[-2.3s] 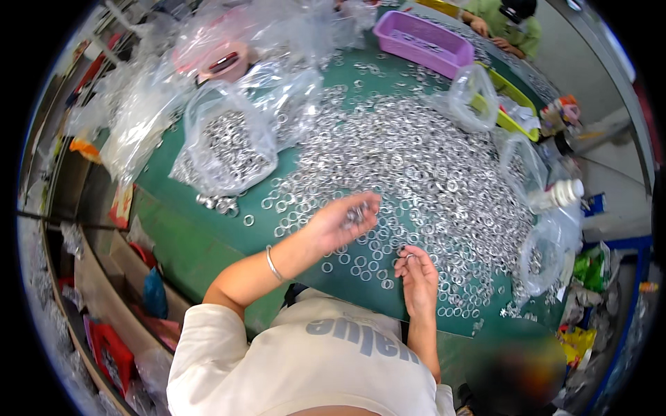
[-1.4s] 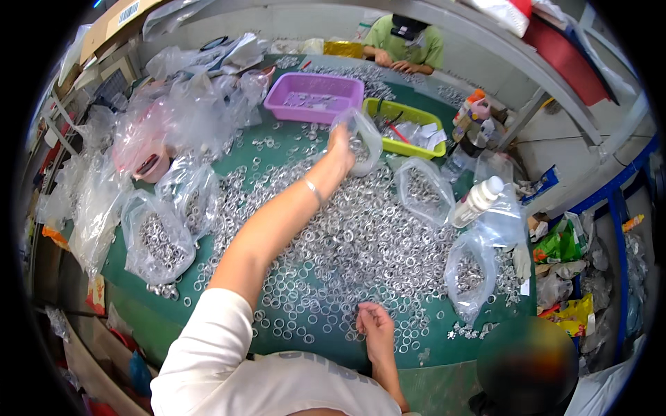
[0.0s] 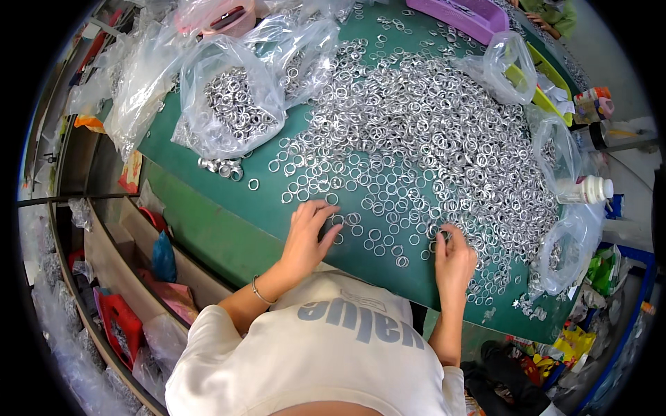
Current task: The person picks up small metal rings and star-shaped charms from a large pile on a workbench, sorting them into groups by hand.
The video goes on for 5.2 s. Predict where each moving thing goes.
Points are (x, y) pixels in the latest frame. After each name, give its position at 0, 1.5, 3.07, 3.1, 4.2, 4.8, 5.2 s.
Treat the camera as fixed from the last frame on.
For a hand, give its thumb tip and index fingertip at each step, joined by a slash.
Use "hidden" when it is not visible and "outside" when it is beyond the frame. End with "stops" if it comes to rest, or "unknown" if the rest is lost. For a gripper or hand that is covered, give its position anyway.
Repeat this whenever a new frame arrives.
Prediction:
handful of metal rings: hidden (381, 205) (389, 193) (389, 191) hidden (373, 188) (373, 191)
left hand: (338, 229)/(338, 208) (331, 231)/(331, 215) (327, 198)/(327, 202) (328, 195)/(326, 197) (318, 189)/(316, 175) (330, 197)/(328, 187) (348, 202)/(359, 205)
right hand: (437, 237)/(441, 229) (361, 208)/(355, 197) (388, 170)/(387, 175) (387, 169)/(385, 174) (354, 200)/(355, 191) (353, 190)/(352, 186) (351, 210)/(349, 209)

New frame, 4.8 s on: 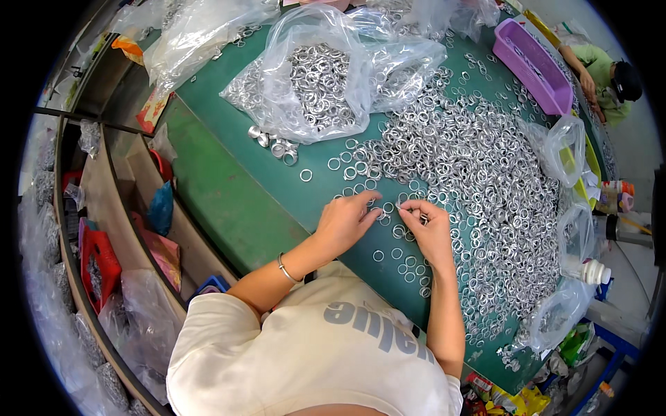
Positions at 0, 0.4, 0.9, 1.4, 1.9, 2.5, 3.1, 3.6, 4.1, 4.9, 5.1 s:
handful of metal rings: (420, 216) (420, 220) (419, 224) (417, 215) (414, 204) (389, 190) (381, 181) (389, 173) (390, 179) (393, 190) (393, 193)
handful of metal rings: hidden hidden hidden hidden (312, 189) (329, 199) (322, 186) (316, 177) (317, 185) (304, 183) (311, 189)
left hand: (378, 212)/(378, 201) (399, 225)/(404, 229) (361, 212)/(359, 226) (358, 189)/(357, 180) (319, 177)/(321, 175) (337, 205)/(339, 198) (330, 165)/(329, 157) (324, 174)/(326, 173) (330, 183)/(331, 181) (317, 184)/(308, 170) (318, 182)/(309, 168)
right hand: (401, 213)/(400, 208) (398, 233)/(396, 231) (409, 226)/(413, 218) (383, 197)/(387, 196) (411, 186)/(405, 191) (392, 173)/(381, 173) (364, 179)/(368, 178) (367, 164)/(366, 165) (353, 167)/(355, 163) (383, 162)/(381, 161) (359, 147)/(363, 142)

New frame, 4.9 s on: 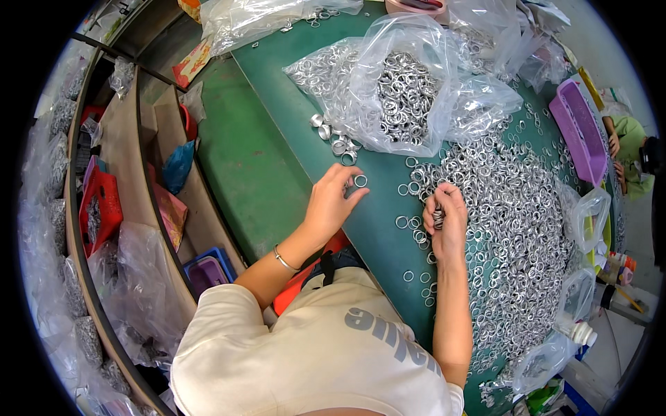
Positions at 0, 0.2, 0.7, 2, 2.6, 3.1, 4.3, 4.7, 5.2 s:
handful of metal rings: (438, 217) (438, 220) (439, 228) (584, 226) hidden hidden hidden hidden hidden
handful of metal rings: (353, 186) (361, 195) (382, 218) hidden hidden hidden hidden hidden hidden
left hand: (365, 191)/(361, 174) (366, 188)/(361, 173) (383, 192)/(400, 201) (449, 234)/(464, 232) (431, 258)/(443, 249) (434, 257)/(446, 251) (572, 190)/(572, 177) (581, 195)/(583, 192) (571, 196)/(586, 174)
right hand: (436, 189)/(434, 186) (417, 167)/(422, 163) (446, 207)/(441, 207) (599, 228)/(594, 217) (562, 222)/(576, 222) (571, 202)/(579, 213) (569, 211)/(579, 200) (571, 207)/(572, 205) (561, 209)/(572, 195)

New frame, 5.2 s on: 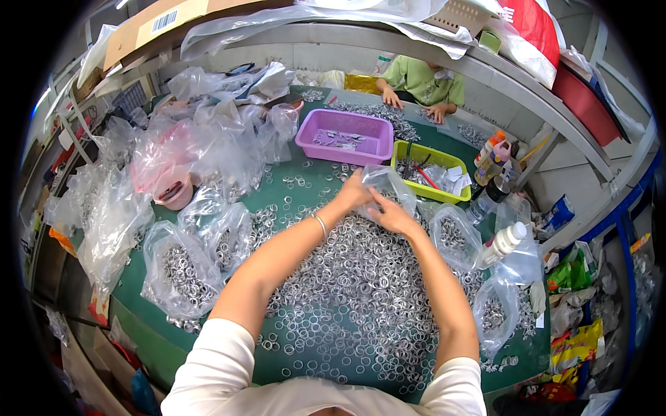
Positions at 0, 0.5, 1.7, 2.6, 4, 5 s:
left hand: (368, 192)/(362, 165) (372, 206)/(371, 201) (380, 199)/(380, 171) (358, 207)/(355, 202) (340, 343)/(347, 333) (353, 336)/(356, 335)
right hand: (368, 212)/(369, 190) (376, 219)/(379, 219) (405, 186)/(412, 179) (377, 227)/(381, 218) (401, 352)/(394, 347) (403, 344)/(409, 339)

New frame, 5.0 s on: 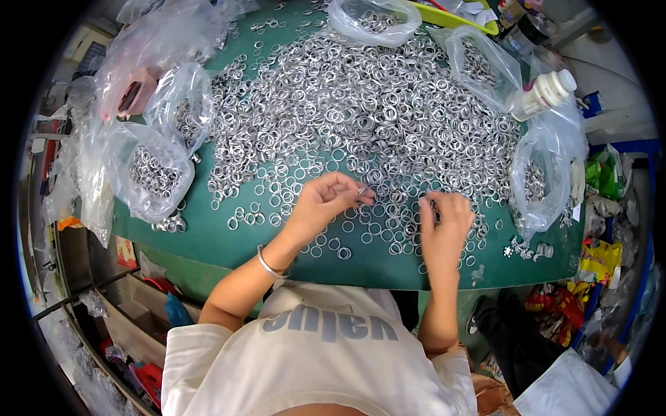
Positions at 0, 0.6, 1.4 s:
left hand: (355, 193)/(358, 192) (374, 182)/(374, 167) (355, 194)/(366, 195)
right hand: (424, 205)/(431, 198) (443, 194)/(434, 187) (428, 202)/(434, 198)

